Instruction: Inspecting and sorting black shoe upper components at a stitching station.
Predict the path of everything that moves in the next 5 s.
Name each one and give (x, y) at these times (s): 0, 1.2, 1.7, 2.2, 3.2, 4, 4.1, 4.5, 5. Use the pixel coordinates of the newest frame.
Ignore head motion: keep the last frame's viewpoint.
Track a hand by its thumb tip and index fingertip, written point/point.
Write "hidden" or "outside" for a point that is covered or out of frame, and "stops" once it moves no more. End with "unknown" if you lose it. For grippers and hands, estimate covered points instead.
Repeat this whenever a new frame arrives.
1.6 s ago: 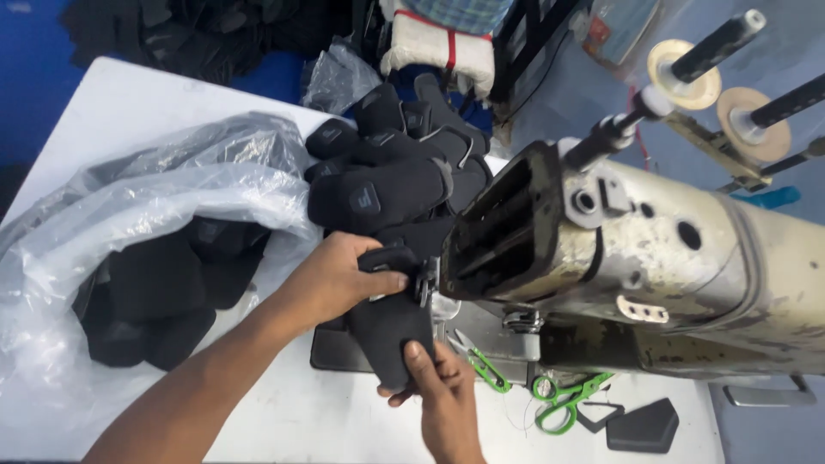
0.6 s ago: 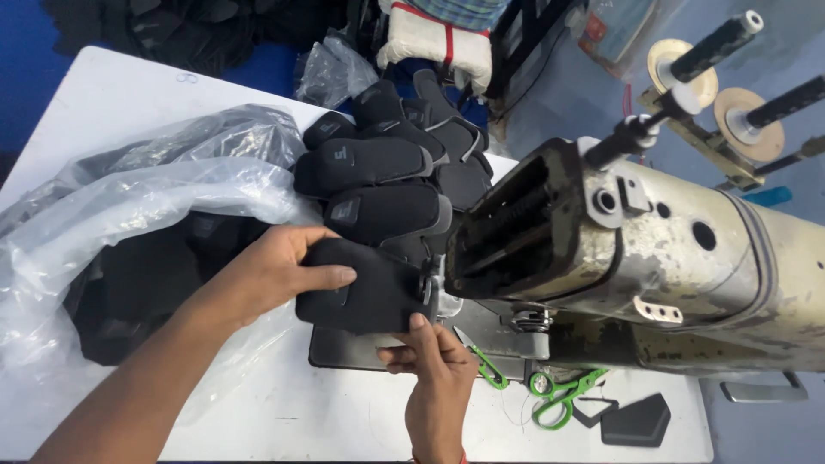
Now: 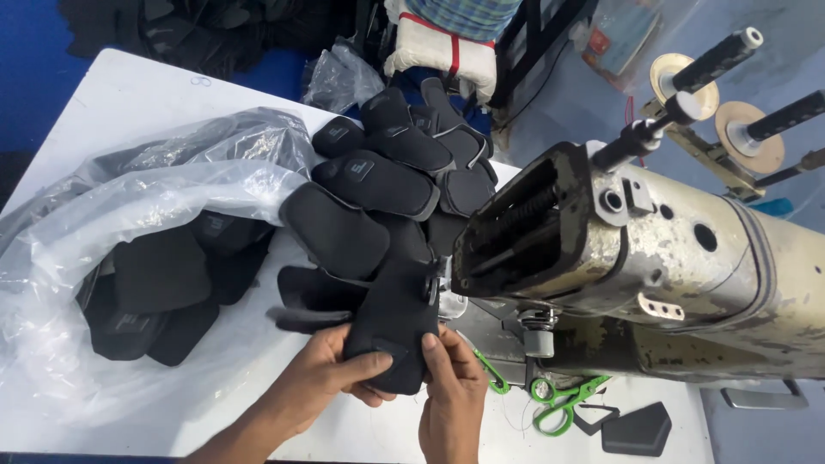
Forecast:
black shoe tongue piece: (391, 326) (402, 279) (389, 251) stops
black shoe tongue piece: hidden hidden (322, 330) (315, 347) stops
left hand: (387, 360)/(394, 351) (398, 294)/(390, 275) (313, 325)/(311, 292) (274, 366)/(246, 335) (348, 423)/(345, 418) stops

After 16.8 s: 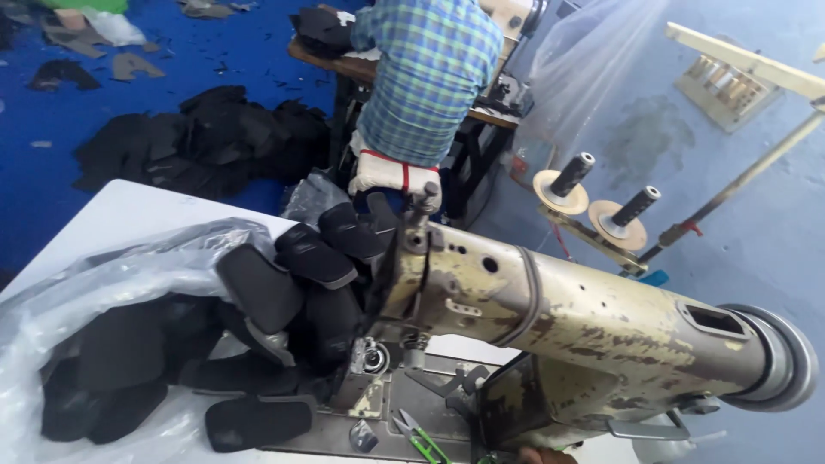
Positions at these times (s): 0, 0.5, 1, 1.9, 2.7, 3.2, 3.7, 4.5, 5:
metal bobbin cover: (363, 437) (363, 437) (363, 437) (363, 437) (363, 437) (363, 437) (363, 437) (363, 437) (371, 417)
small metal bobbin: hidden hidden (306, 427) (399, 433) (396, 435) (400, 406) (403, 383) (407, 351) (407, 356)

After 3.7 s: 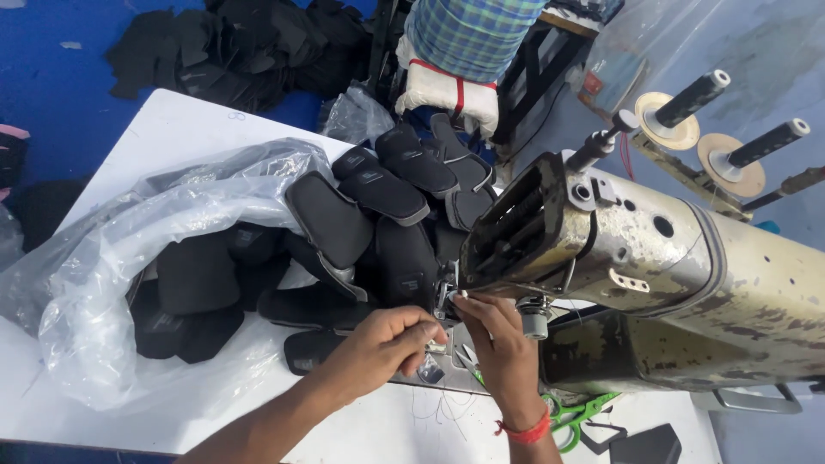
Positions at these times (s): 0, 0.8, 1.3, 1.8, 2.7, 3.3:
metal bobbin cover: (431, 371) (431, 371) (428, 359) (424, 362) (458, 303) (463, 300)
small metal bobbin: (456, 325) (456, 292) (454, 297) (454, 297) hidden hidden
left hand: (433, 326)/(443, 344) (370, 421)/(403, 433) (234, 390)/(243, 377) (232, 395)/(243, 377) stops
right hand: (466, 312)/(463, 295) (470, 291)/(463, 285) (421, 370)/(433, 356) (416, 371)/(429, 366) (473, 317)/(473, 299) (466, 335)/(467, 339)

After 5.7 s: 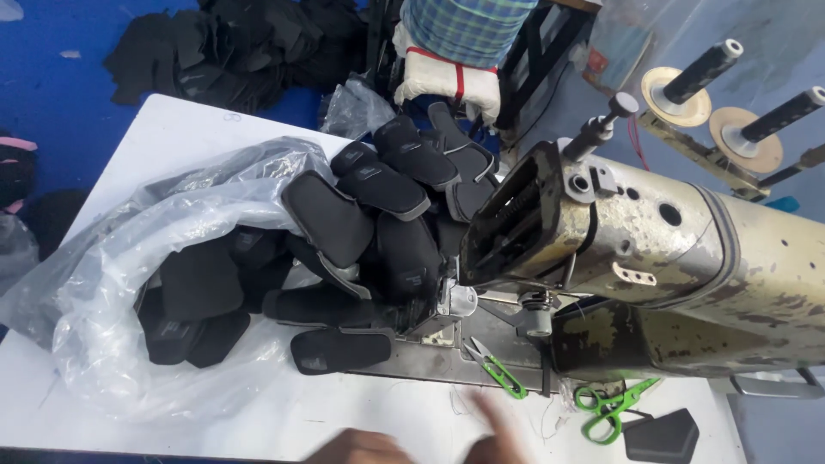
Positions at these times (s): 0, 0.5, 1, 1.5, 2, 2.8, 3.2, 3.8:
black shoe tongue piece: (340, 351) (340, 351) (332, 370) (363, 352) (412, 333) (413, 328) (406, 319) (409, 310)
left hand: (343, 451)/(352, 436) (301, 383)/(293, 361) (323, 363)/(316, 356) (336, 329)/(336, 312) (418, 301)/(417, 289) (419, 290)/(418, 273) (433, 281)/(430, 275) (432, 277)/(434, 270)

